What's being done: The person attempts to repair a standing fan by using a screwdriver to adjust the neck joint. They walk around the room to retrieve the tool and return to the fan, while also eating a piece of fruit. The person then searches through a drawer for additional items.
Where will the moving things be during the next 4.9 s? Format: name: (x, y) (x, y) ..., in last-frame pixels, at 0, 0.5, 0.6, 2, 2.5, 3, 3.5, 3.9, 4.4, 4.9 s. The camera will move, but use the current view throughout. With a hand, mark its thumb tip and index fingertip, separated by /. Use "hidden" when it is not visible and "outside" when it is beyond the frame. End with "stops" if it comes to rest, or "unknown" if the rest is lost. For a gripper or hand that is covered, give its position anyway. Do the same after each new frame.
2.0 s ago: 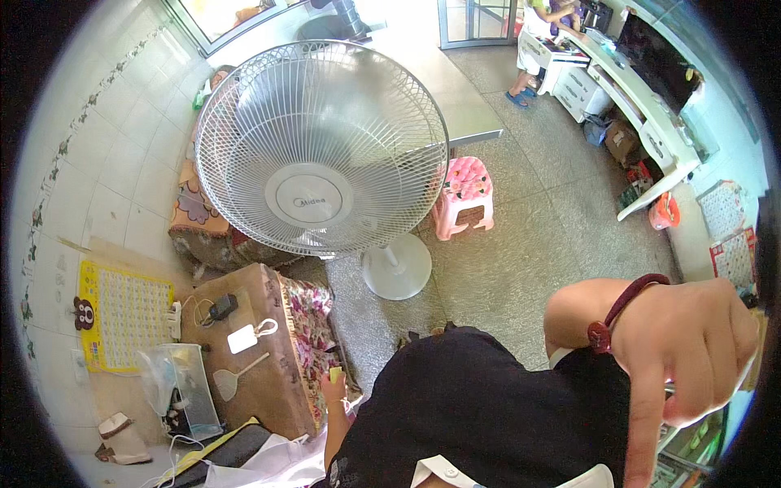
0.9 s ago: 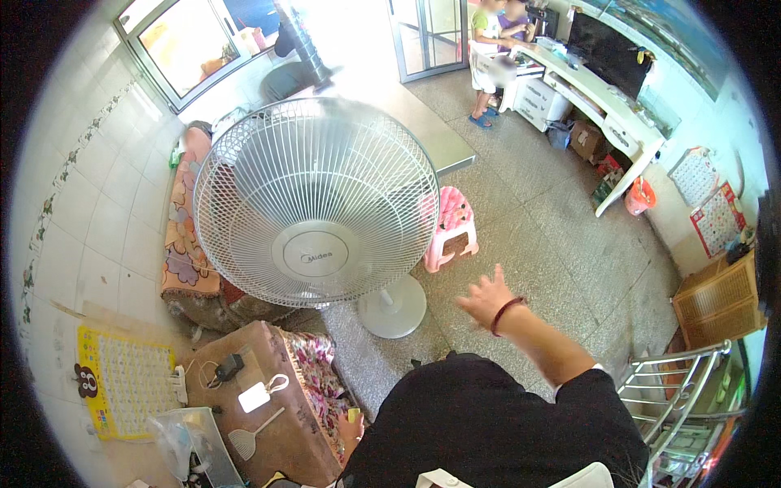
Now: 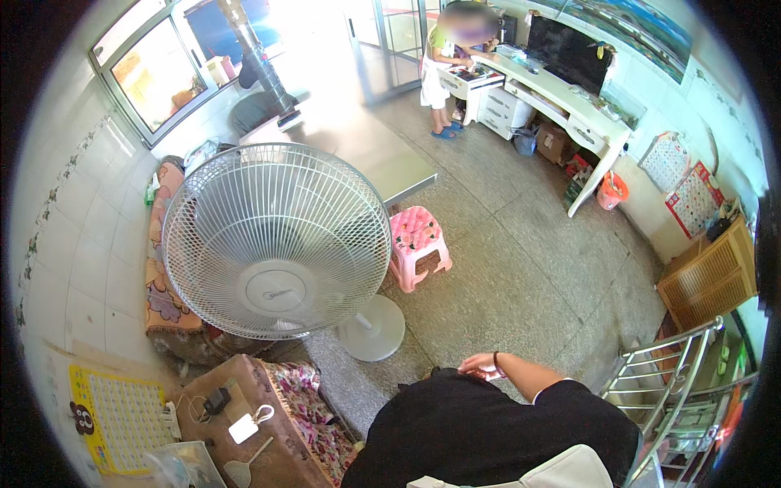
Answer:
white standing fan: (281, 259) (281, 259) (281, 259) (268, 275) (263, 274) (276, 253) (279, 258) (272, 266) (274, 271) (267, 269)
piece of cucumber: (351, 443) (356, 444) (360, 444) hidden outside outside outside outside (409, 435) (388, 437)
left hand: (352, 441)/(359, 446) (350, 442)/(363, 445) (351, 440)/(364, 442) (389, 483)/(402, 480) outside outside outside outside (411, 431)/(412, 435) (395, 432)/(392, 434)
right hand: (459, 356)/(460, 368) (445, 369)/(449, 365) (458, 371)/(461, 364) (148, 187)/(166, 172) (165, 146)/(155, 133) (409, 157)/(391, 151) (388, 175)/(365, 167) (391, 179)/(376, 171) (390, 167)/(381, 154) (359, 200)/(369, 160)

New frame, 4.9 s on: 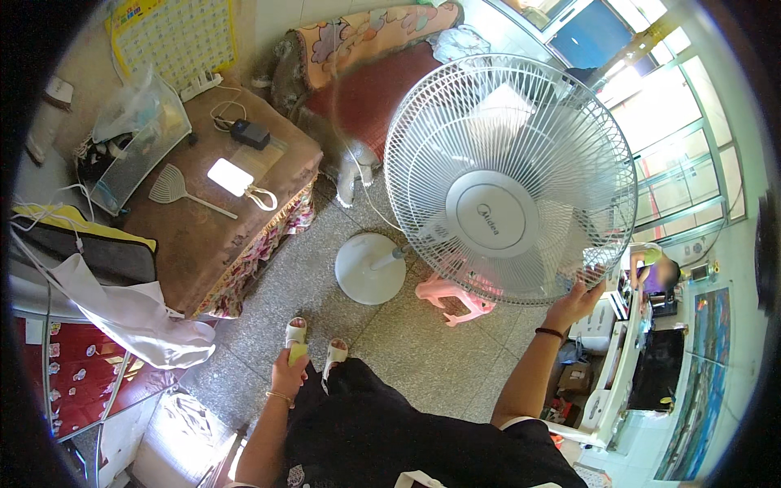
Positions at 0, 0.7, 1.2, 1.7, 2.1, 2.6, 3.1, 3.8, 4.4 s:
white standing fan: (498, 198) (470, 243) (464, 232) (468, 207) (462, 232) (424, 229) (396, 248) (447, 256) (465, 249)
piece of cucumber: (298, 354) (435, 477) (378, 412) (334, 348) (315, 316) (501, 367) (547, 406) (622, 353) (664, 330)
left hand: (308, 360)/(302, 356) outside/(458, 440) outside (370, 336)/(355, 332) (348, 307)/(335, 302) (504, 334)/(481, 348) (542, 368)/(512, 338) (591, 342)/(554, 333) (647, 323)/(615, 345)
right hand: (579, 280)/(599, 271) (537, 322)/(564, 313) (526, 323)/(555, 308) (524, 300)/(555, 289) (499, 333)/(539, 316) (516, 342)/(532, 312) (507, 297)/(509, 282) (473, 240)/(455, 200) (460, 255)/(447, 220)

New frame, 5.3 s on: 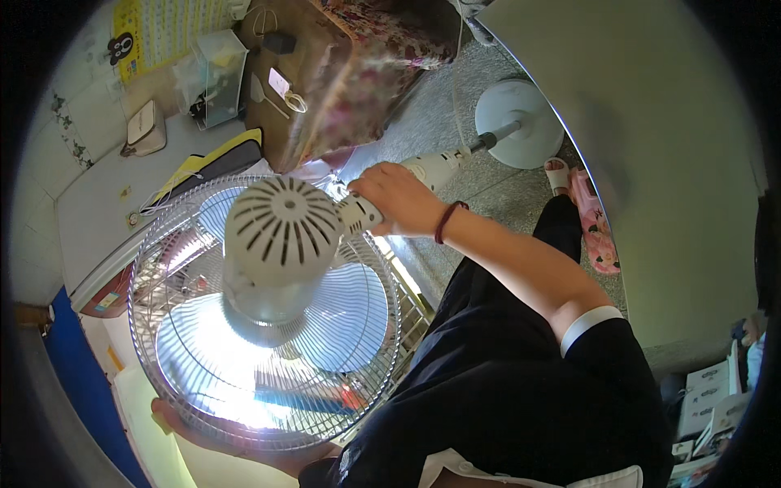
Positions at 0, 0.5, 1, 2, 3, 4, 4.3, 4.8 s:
white standing fan: (287, 274) (286, 191) (324, 128) stops
piece of cucumber: (162, 421) (246, 441) (342, 445) (615, 363) hidden hidden hidden (597, 346)
left hand: (186, 413)/(162, 394) (197, 417)/(171, 392) (359, 448)/(350, 443) (614, 371)/(617, 365) (566, 355)/(561, 348) (562, 351)/(556, 345) (561, 347)/(555, 339) (599, 353)/(598, 342)
right hand: (375, 227)/(354, 189) (439, 250)/(455, 208) (548, 370)/(564, 364) (634, 394)/(639, 386) (613, 341)/(623, 330) (609, 338)/(619, 329) (609, 341)/(620, 330) (629, 367)/(640, 356)

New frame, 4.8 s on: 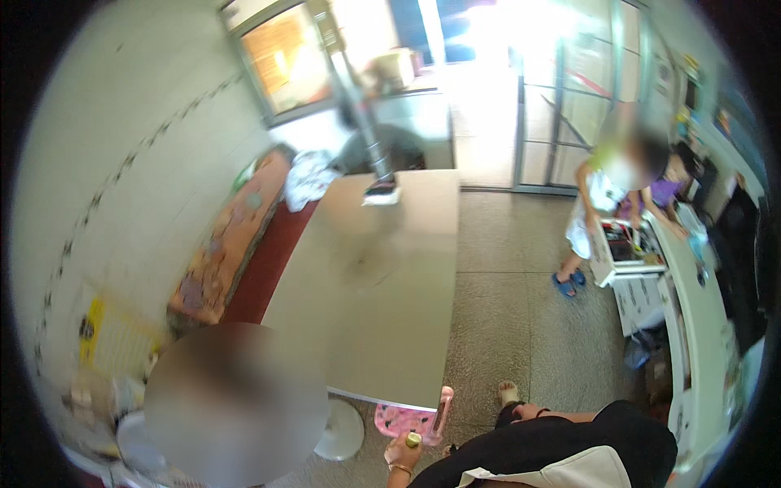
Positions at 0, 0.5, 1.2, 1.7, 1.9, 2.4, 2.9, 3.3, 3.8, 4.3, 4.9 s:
piece of cucumber: (414, 439) (452, 347) (459, 214) (473, 155) (471, 142) (467, 94) (434, 93) (408, 91) (389, 99) (388, 134) (384, 133)
left hand: (423, 440)/(411, 437) (464, 345)/(452, 347) (468, 213)/(458, 215) (478, 154)/(471, 155) (477, 142)/(471, 142) (472, 93)/(467, 93) (437, 93)/(436, 94) (410, 90)/(409, 91) (391, 100)/(390, 100) (389, 135)/(388, 135) (378, 130)/(377, 132)
right hand: (509, 424)/(513, 413) (556, 342)/(561, 342) (534, 232)/(537, 235) (539, 191)/(544, 197) (517, 149)/(520, 152) (512, 143)/(513, 146) (468, 108)/(469, 109) (430, 111)/(431, 113) (414, 113)/(415, 115) (394, 139)/(391, 139) (365, 139)/(363, 138)

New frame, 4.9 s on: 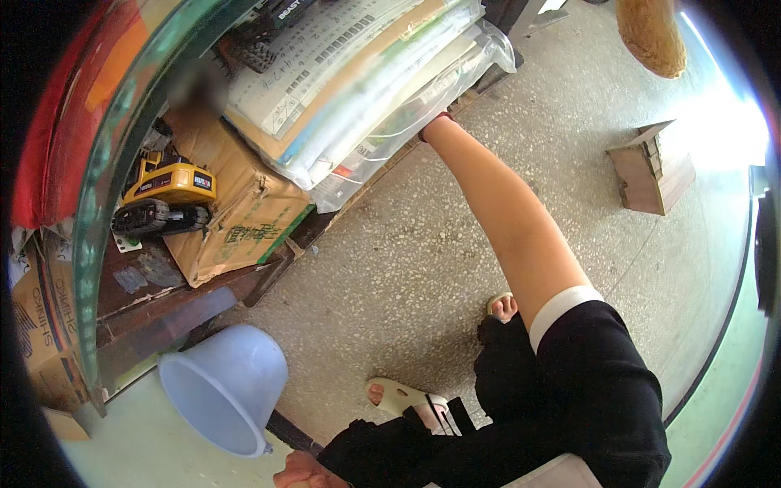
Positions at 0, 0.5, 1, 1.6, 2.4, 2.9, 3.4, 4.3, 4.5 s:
piece of cucumber: (350, 485) (342, 472) (358, 454) (379, 451) (385, 456) (386, 456) (375, 412) (466, 391) (466, 389)
black screwdriver handle: hidden hidden hidden hidden (469, 170) (448, 180) (448, 240) (457, 332) (451, 326)
metal screwdriver shaft: hidden hidden hidden hidden (453, 144) (441, 152) (417, 211) (498, 209) (522, 197)
worn wooden drawer: (397, 156) (404, 152) (421, 149) stops
left hand: (315, 478)/(303, 470) (356, 450)/(339, 455) (374, 423)/(351, 431) (391, 418)/(374, 429) (399, 424)/(375, 433) (400, 424)/(376, 433) (399, 399)/(392, 395) (499, 379)/(479, 376) (500, 375)/(477, 372)
right hand: (381, 88)/(392, 58) (401, 127)/(399, 104) (392, 152)/(382, 132) (419, 95)/(422, 88) (487, 183)/(486, 180) (450, 188)/(463, 174) (445, 241)/(433, 221) (520, 174)/(508, 180) (531, 196)/(506, 209)

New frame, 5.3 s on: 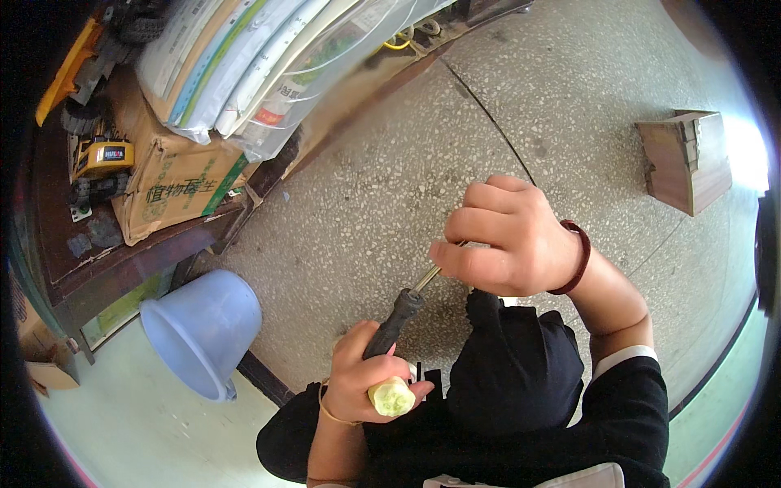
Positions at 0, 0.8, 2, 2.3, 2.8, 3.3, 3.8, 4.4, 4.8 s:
piece of cucumber: (392, 396) (364, 371) (390, 376) (367, 371) (319, 414) (318, 435) outside hidden hidden
black screwdriver handle: (393, 325) (381, 306) (385, 305) (353, 306) (310, 358) (302, 370) outside hidden hidden
metal screwdriver shaft: (430, 276) (419, 262) (398, 239) (357, 239) (332, 296) (301, 289) hidden hidden hidden
worn wooden drawer: (366, 85) (366, 85) (353, 99) (344, 108) hidden hidden hidden hidden hidden
left hand: (427, 384)/(403, 372) (403, 376)/(380, 366) (427, 367)/(405, 363) (403, 364)/(380, 358) (326, 407)/(309, 396) (327, 432)/(305, 413) outside unknown
right hand: (456, 266)/(451, 250) (437, 315)/(390, 225) (320, 66)/(304, 32) (379, 126)/(370, 78) (503, 439)/(475, 418) (512, 451)/(487, 429) (509, 481)/(533, 450) unknown

